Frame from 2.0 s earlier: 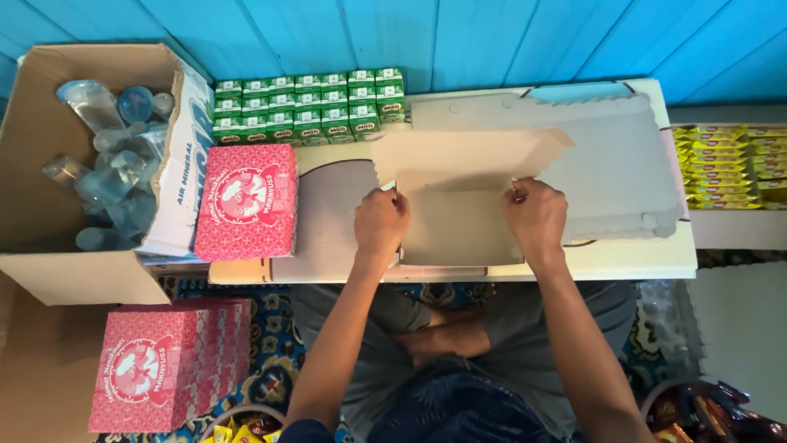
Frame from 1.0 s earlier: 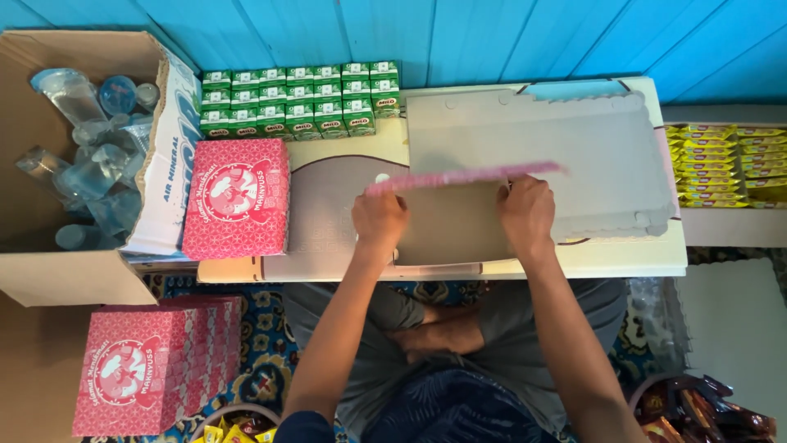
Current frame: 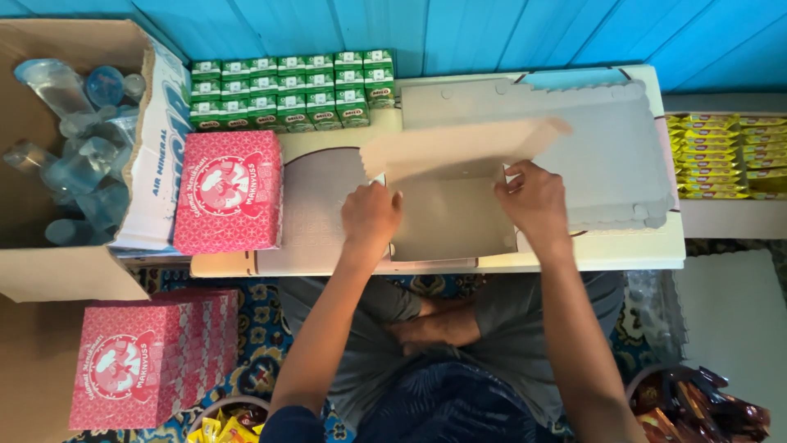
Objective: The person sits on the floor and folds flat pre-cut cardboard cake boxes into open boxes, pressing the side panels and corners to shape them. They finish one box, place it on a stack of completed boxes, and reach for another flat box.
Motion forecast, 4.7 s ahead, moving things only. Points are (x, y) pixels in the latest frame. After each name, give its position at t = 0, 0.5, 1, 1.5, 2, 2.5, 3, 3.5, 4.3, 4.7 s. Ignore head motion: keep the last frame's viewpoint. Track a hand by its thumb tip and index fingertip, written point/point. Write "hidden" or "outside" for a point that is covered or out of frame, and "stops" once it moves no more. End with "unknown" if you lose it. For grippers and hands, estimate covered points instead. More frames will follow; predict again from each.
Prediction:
pink patterned cardboard cake box: (453, 194) (450, 201) (452, 213) (450, 211) (456, 215) (457, 208) (459, 210) (457, 213) (451, 205) (445, 180)
left hand: (393, 197)/(377, 202) (420, 269)/(381, 180) (412, 277)/(383, 202) (411, 259)/(386, 202) (435, 254)/(393, 198) (429, 262)/(407, 200) (424, 264)/(404, 211) (412, 265)/(400, 232) (398, 199)/(384, 178) (390, 169)/(384, 139)
right hand: (501, 188)/(507, 180) (495, 245)/(514, 168) (488, 264)/(507, 212) (489, 259)/(508, 197) (474, 269)/(501, 214) (465, 264)/(490, 219) (469, 260)/(502, 218) (483, 259)/(508, 206) (498, 219)/(524, 165) (464, 220)/(497, 170)

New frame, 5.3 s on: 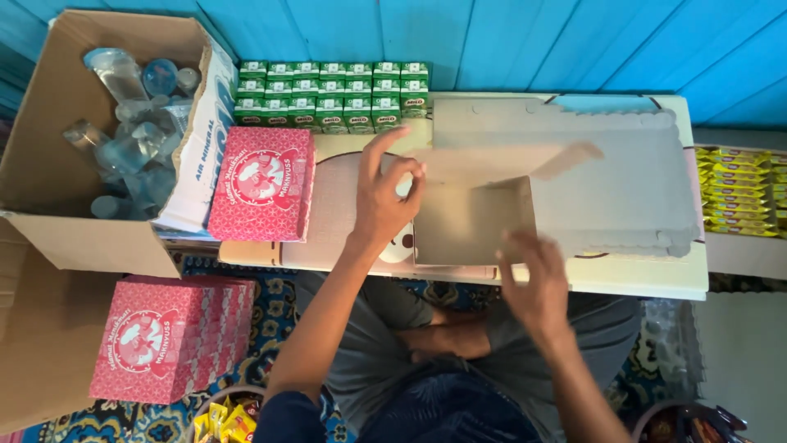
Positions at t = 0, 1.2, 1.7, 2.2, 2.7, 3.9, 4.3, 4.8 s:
pink patterned cardboard cake box: (477, 202) (532, 186) (539, 188) (533, 179) (537, 170) stops
left hand: (422, 164)/(417, 172) (424, 200)/(422, 183) (450, 244)/(439, 209) (452, 231)/(450, 216) (452, 253)/(458, 240) (469, 231)/(463, 233) (470, 228)/(468, 234) (472, 228)/(471, 234)
right hand: (495, 255)/(501, 235) (578, 245)/(610, 233) (634, 186)/(639, 170) (557, 186)/(572, 169) (477, 265)/(472, 264) (472, 248)/(466, 259) stops

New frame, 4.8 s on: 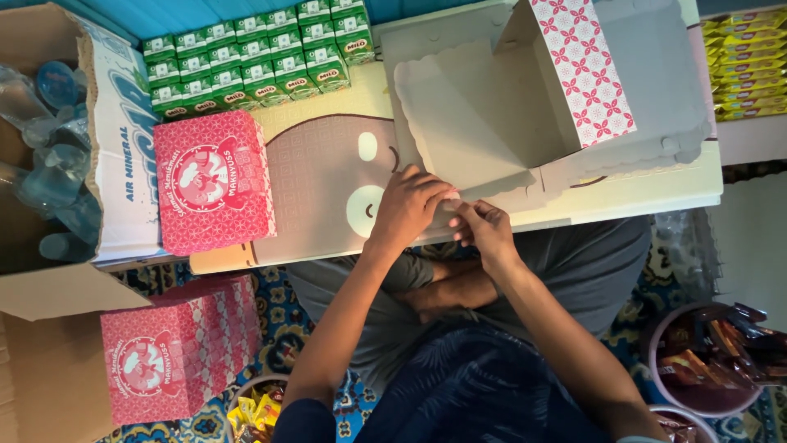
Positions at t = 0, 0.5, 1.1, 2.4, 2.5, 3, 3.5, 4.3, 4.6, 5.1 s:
left hand: (448, 189)/(450, 194) (450, 194)/(451, 197) (446, 187)/(460, 177) (451, 204)/(444, 204) (450, 204)/(443, 205) (448, 197)/(448, 204) (448, 197)/(458, 191) (458, 211)/(449, 191) (460, 203)/(448, 204) (465, 202)/(452, 204)
right hand: (455, 201)/(455, 215) (456, 201)/(457, 217) (458, 201)/(456, 216) (465, 200)/(467, 199) (465, 200)/(468, 200) (465, 202)/(468, 199) (462, 199)/(464, 197) (480, 214)/(490, 186) (484, 217)/(494, 181) (482, 213)/(492, 175)

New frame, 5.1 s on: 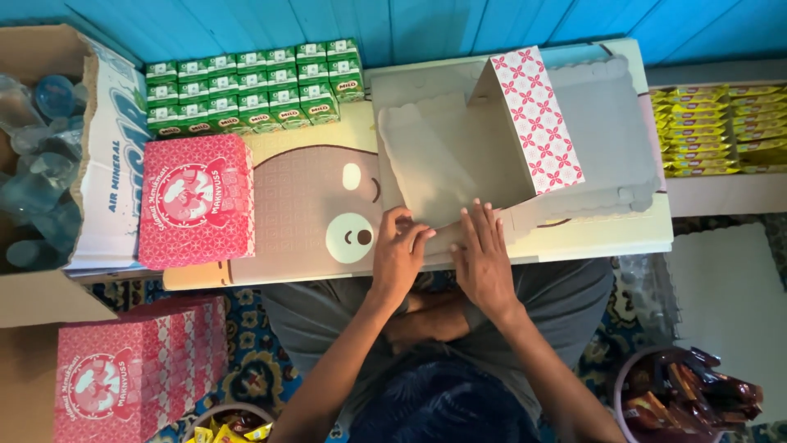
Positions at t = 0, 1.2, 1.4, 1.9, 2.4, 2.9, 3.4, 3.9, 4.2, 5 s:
pink patterned cardboard cake box: (482, 145) (486, 146) (485, 143) (483, 144) (486, 145) (484, 148) (488, 149) (480, 144) (466, 138) (388, 142)
left hand: (437, 230)/(425, 232) (441, 230)/(424, 231) (439, 228)/(425, 229) (437, 228)/(423, 232) (438, 229)/(422, 234) (432, 235)/(417, 220) (419, 256)/(411, 236) (414, 296)/(413, 279) (388, 317)/(389, 299) (382, 340)/(383, 326)
right hand: (452, 243)/(462, 208) (447, 242)/(461, 206) (447, 244)/(463, 206) (444, 244)/(461, 205) (442, 246)/(461, 207) (480, 249)/(490, 208) (527, 183)/(589, 132) (501, 113)/(558, 107) (490, 110)/(532, 80) (372, 156)/(339, 165)

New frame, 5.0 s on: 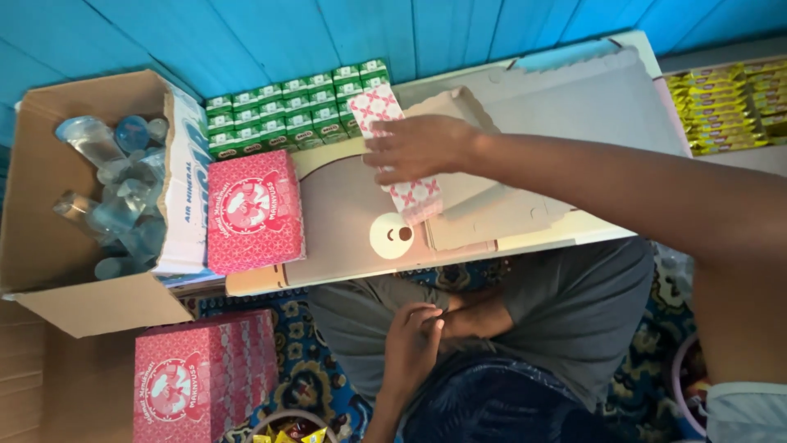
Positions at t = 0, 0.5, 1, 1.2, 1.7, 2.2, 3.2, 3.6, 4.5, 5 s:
left hand: (440, 326)/(438, 313) (479, 319)/(483, 303) (518, 217)/(515, 203) (511, 211)/(502, 193) (512, 204)/(501, 195) (508, 192)/(504, 191) (504, 178)/(501, 182) (505, 182)/(506, 182) (497, 193)/(507, 183) (501, 189)/(509, 182)
right hand: (414, 159)/(387, 169) (499, 128)/(480, 86) (529, 189)/(533, 172) (525, 189)/(530, 167) (532, 195)/(521, 179) (522, 198)/(518, 180) (509, 193)/(504, 199) stops

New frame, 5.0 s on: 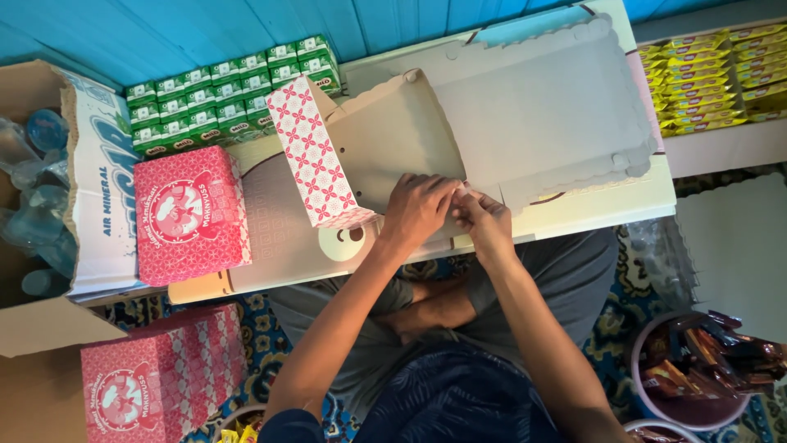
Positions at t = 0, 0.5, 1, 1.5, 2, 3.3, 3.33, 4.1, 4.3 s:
pink patterned cardboard cake box: (368, 148) (370, 146) (369, 149) (366, 149) (367, 147) (372, 152) (372, 152) (406, 158) (393, 156)
left hand: (452, 189)/(461, 181) (458, 200)/(462, 189) (453, 199)/(452, 199) (448, 206)/(449, 199) (448, 201)/(446, 201) (397, 225)/(310, 216) (398, 222)/(312, 215) (387, 224)/(305, 173) (371, 225)/(288, 170)
right hand: (461, 192)/(457, 197) (463, 193)/(459, 193) (478, 203)/(473, 186) (463, 200)/(460, 193) (463, 200)/(457, 195) (436, 215)/(456, 163) (436, 214)/(454, 164) (437, 257)/(468, 213) (476, 210)/(492, 188)

